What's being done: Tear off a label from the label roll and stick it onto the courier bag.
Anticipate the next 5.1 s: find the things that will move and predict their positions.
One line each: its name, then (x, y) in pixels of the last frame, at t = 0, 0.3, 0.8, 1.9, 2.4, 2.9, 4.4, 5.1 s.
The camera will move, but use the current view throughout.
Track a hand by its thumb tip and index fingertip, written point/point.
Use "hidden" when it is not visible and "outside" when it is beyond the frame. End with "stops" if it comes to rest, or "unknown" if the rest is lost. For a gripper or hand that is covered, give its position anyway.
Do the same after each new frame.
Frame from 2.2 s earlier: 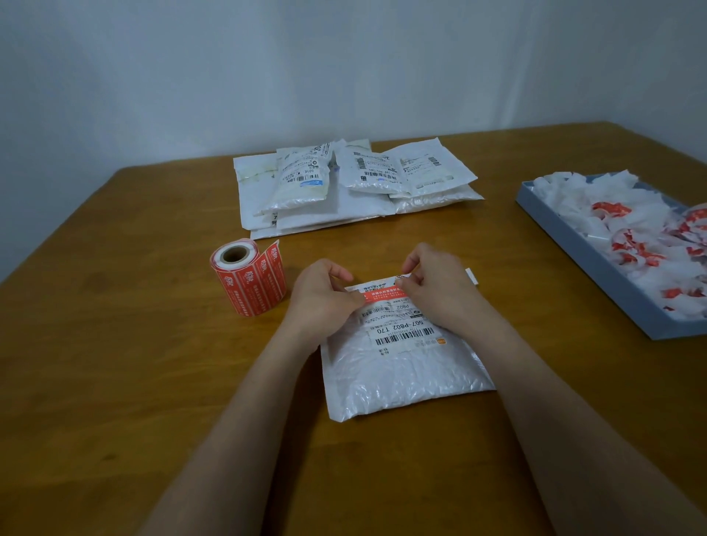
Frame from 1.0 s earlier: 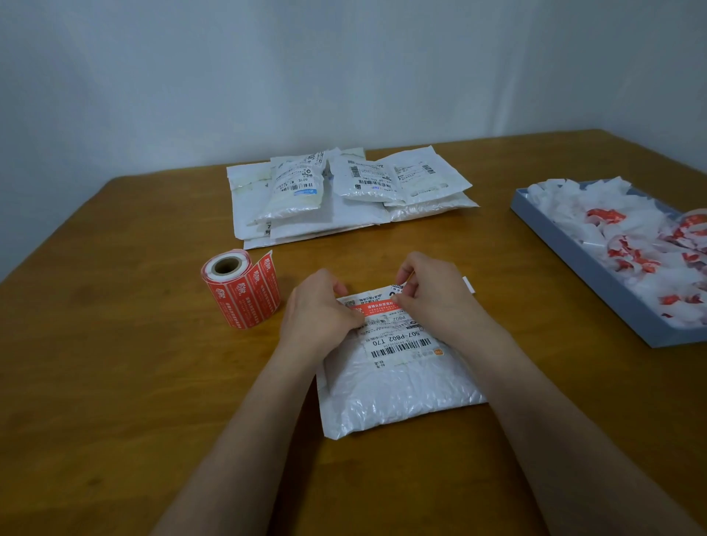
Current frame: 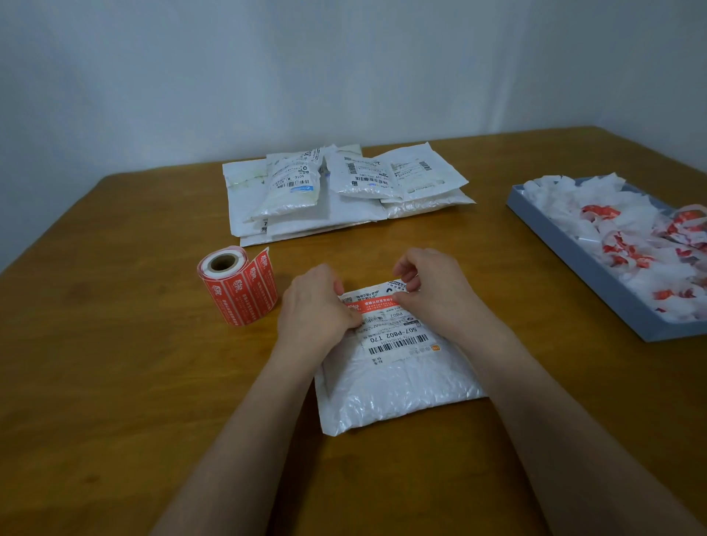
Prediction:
left hand: (364, 318)/(344, 291) (357, 315)/(342, 292) (333, 307)/(361, 289) (357, 313)/(368, 289) (334, 307)/(354, 293) (347, 308)/(363, 287) (338, 316)/(351, 307) (347, 322)/(369, 299)
right hand: (390, 294)/(393, 273) (400, 289)/(389, 274) (414, 307)/(379, 285) (416, 303)/(381, 288) (416, 295)/(391, 289) (422, 305)/(361, 281) (423, 306)/(399, 309) (432, 320)/(362, 296)

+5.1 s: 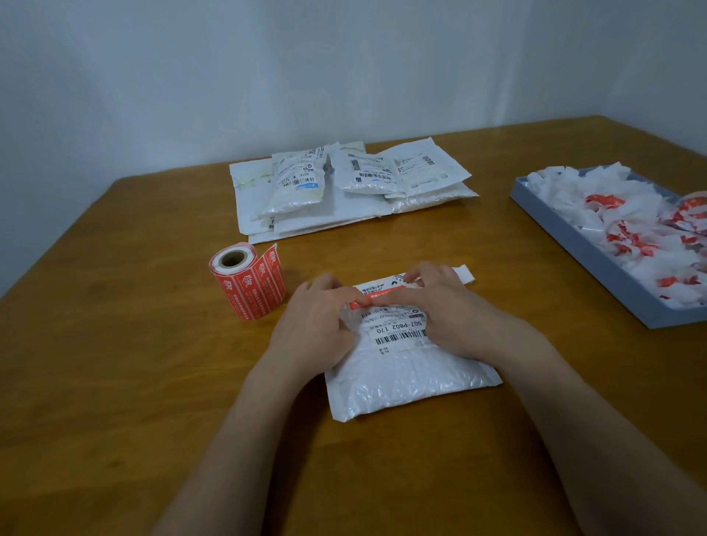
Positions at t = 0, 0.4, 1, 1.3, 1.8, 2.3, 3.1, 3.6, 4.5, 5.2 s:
large white padded courier bag with red sticker: (404, 349) (406, 346) (404, 345) (404, 343) (404, 345) (404, 346) (403, 345) (400, 330) (343, 217) (311, 158)
left hand: (353, 315)/(375, 293) (358, 307)/(373, 298) (335, 311)/(358, 299) (333, 310)/(355, 298) (337, 311)/(356, 290) (338, 310)/(359, 301) (318, 294)/(339, 278) (336, 287)/(318, 254) (323, 250)/(318, 228) (251, 181)/(243, 152)
right hand: (437, 312)/(367, 290) (434, 310)/(379, 296) (436, 293)/(399, 293) (436, 290)/(406, 291) (431, 292)/(398, 284) (430, 294)/(403, 295) (468, 252)/(447, 247) (431, 277)/(437, 249) (397, 230)/(396, 218) (383, 190)/(374, 174)

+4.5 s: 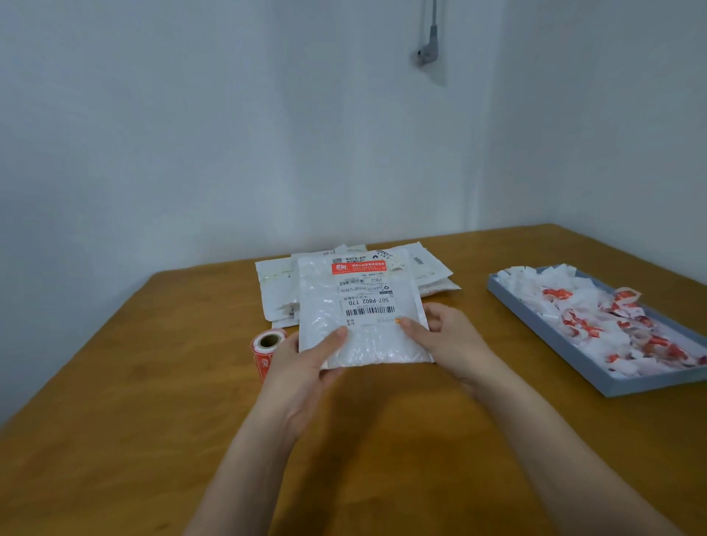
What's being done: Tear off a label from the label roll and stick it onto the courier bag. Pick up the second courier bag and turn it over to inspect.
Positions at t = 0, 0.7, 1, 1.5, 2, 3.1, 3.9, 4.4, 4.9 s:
large white padded courier bag with red sticker: (360, 308) (333, 264) (316, 274) (273, 305) (271, 311) (264, 315) stops
small white padded courier bag: (370, 269) (370, 269) (370, 269) (370, 269) (370, 269) (371, 267) (382, 327) (388, 344) (389, 363)
left hand: (349, 332)/(343, 316) (292, 282)/(285, 261) (274, 271)/(279, 283) (253, 293)/(245, 304) (267, 282)/(275, 295) (363, 269)/(355, 271) (359, 340)/(358, 341) (354, 344)/(353, 341) (373, 373)/(370, 355)
right hand: (400, 317)/(398, 308) (387, 287)/(380, 276) (360, 291)/(350, 289) (343, 305)/(326, 293) (350, 301)/(365, 274) (388, 298)/(395, 273) (415, 328)/(411, 318) (411, 344)/(410, 333) (408, 327)/(416, 312)

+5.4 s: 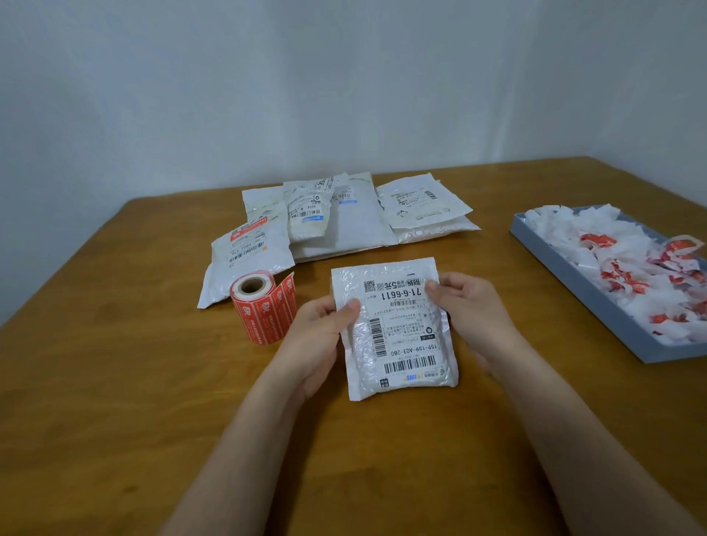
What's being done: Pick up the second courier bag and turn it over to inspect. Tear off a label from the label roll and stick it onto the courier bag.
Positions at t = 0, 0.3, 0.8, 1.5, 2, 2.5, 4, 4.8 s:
small white padded courier bag: (394, 327) (386, 312) (407, 318) (398, 349) (390, 357) stops
left hand: (358, 305)/(371, 301) (354, 283)/(370, 285) (357, 288)/(362, 268) (365, 314)/(350, 299) (311, 263)/(307, 241) (275, 290)/(275, 280) (291, 299)/(299, 299) (297, 300)/(298, 299)
right hand: (425, 280)/(415, 285) (421, 276)/(429, 256) (421, 276)/(412, 279) (414, 314)/(432, 281) (405, 291)/(404, 270) (309, 287)/(283, 255) (300, 306)/(297, 306) (304, 313)/(313, 312)

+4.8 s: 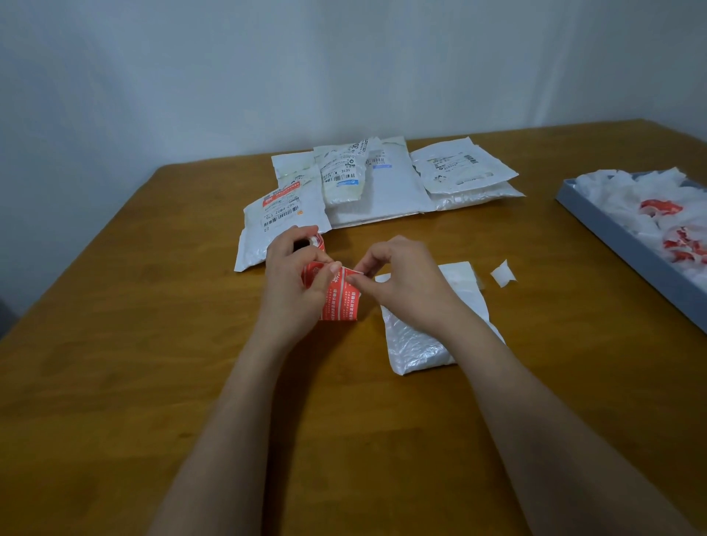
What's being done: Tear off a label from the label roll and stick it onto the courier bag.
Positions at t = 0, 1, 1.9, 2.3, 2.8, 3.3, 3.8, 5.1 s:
single red label: (349, 295) (353, 294) (358, 289) (364, 286) (363, 279) (371, 281) (379, 281) (473, 238)
left hand: (337, 263)/(338, 261) (335, 261)/(336, 258) (335, 261)/(334, 258) (338, 257)/(336, 257) (335, 258)/(335, 249) (332, 263)/(333, 244) (330, 261)/(332, 239) (440, 282)/(437, 275)
right hand: (345, 275)/(353, 275) (348, 289)/(357, 289) (353, 298)/(362, 299) (356, 301)/(362, 295) (359, 282)/(366, 288) (359, 293)/(373, 302) (370, 292)/(381, 296) (477, 237)/(468, 237)

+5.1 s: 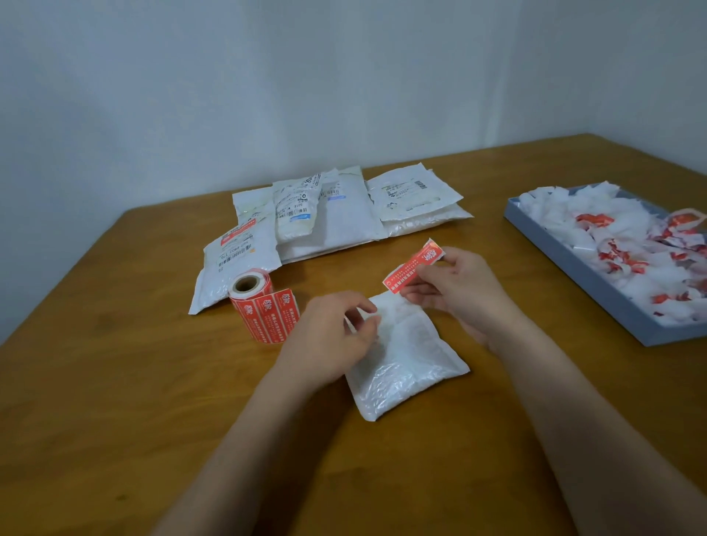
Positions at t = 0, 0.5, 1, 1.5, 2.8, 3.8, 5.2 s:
single red label: (413, 266) (394, 272) (366, 279) (374, 282) (389, 266) (382, 287) (379, 276)
left hand: (382, 313)/(381, 306) (376, 290)/(376, 288) (367, 282)/(368, 278) (383, 288)/(377, 281) (383, 295)/(386, 292) (381, 295)/(387, 291) (367, 291)/(371, 288)
right hand: (416, 266)/(409, 266) (406, 268)/(398, 270) (394, 289)/(388, 294) (391, 291)/(397, 283) (385, 286)/(384, 280) (388, 286)/(386, 288) (420, 258)/(410, 262)

